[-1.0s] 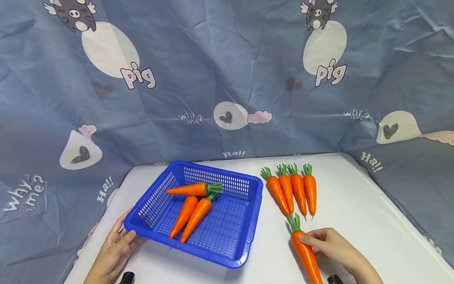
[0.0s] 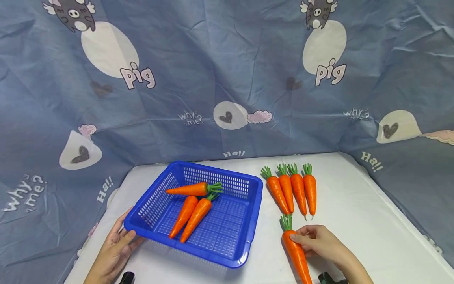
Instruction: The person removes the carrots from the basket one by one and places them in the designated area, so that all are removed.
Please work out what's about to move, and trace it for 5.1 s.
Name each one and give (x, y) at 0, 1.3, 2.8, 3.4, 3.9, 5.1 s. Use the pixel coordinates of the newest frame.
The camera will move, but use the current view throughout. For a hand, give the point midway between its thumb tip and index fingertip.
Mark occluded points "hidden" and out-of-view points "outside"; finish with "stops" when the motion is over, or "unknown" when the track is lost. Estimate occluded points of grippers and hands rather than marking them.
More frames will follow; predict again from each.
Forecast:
orange carrot with green top: (296, 254) (291, 249) (278, 240) stops
right hand: (288, 236) (285, 235) (287, 230) (271, 217) (244, 204) (208, 201)

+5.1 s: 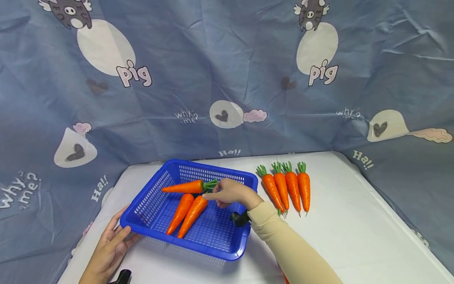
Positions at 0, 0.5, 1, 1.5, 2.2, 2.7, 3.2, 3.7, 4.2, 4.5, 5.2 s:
orange carrot with green top: (194, 213) (194, 213) (193, 214) (192, 213) (193, 213) (196, 213) (207, 214) (213, 211) (217, 208) (221, 204) (226, 199)
right hand: (204, 198) (200, 197) (196, 202) (193, 202) (194, 203) (197, 200) (203, 200) (208, 197) (211, 194) (216, 191) (219, 186)

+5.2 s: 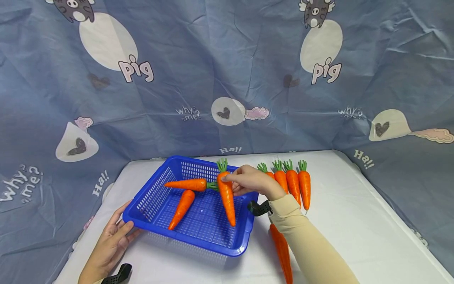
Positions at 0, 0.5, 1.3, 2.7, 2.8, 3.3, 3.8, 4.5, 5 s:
orange carrot with green top: (227, 196) (231, 194) (248, 191) (279, 196) (282, 199) (296, 211) (303, 230) (303, 245) (303, 247)
right hand: (220, 183) (226, 180) (242, 176) (271, 185) (274, 186) (288, 197) (295, 216) (293, 229) (294, 231)

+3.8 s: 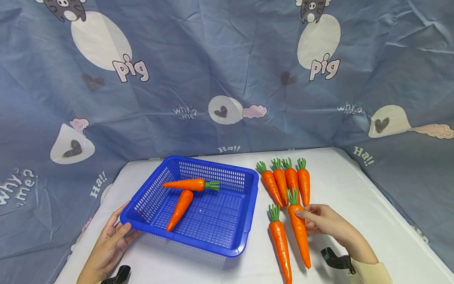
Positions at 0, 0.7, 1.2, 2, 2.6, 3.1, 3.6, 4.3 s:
orange carrot with green top: (299, 232) (299, 247) (299, 249) (297, 247) (295, 257) stops
right hand: (294, 215) (292, 228) (293, 230) (291, 230) (294, 226) (283, 206) (244, 193) (223, 184)

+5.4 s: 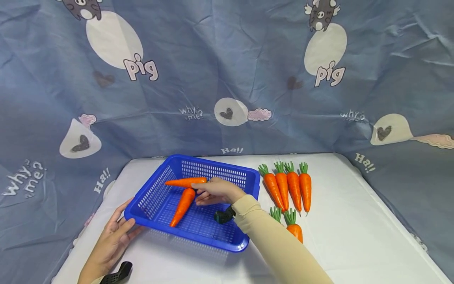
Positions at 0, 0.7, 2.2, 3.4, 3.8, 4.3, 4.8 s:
orange carrot with green top: (189, 182) (189, 183) (191, 170) (209, 166) (219, 166) (236, 166) (256, 171)
right hand: (190, 191) (193, 187) (194, 168) (213, 158) (221, 156) (234, 153) (252, 157)

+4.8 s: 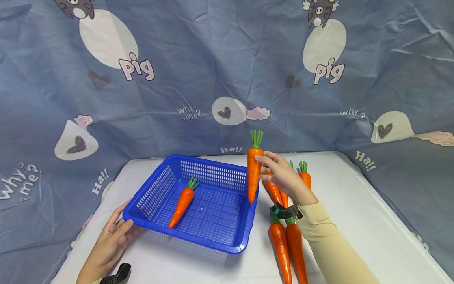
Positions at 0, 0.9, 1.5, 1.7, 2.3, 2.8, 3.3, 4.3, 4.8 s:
orange carrot with green top: (254, 171) (286, 182) (309, 204) (314, 216) (316, 241) (314, 247) stops
right hand: (251, 157) (285, 167) (305, 187) (309, 198) (310, 222) (308, 228) stops

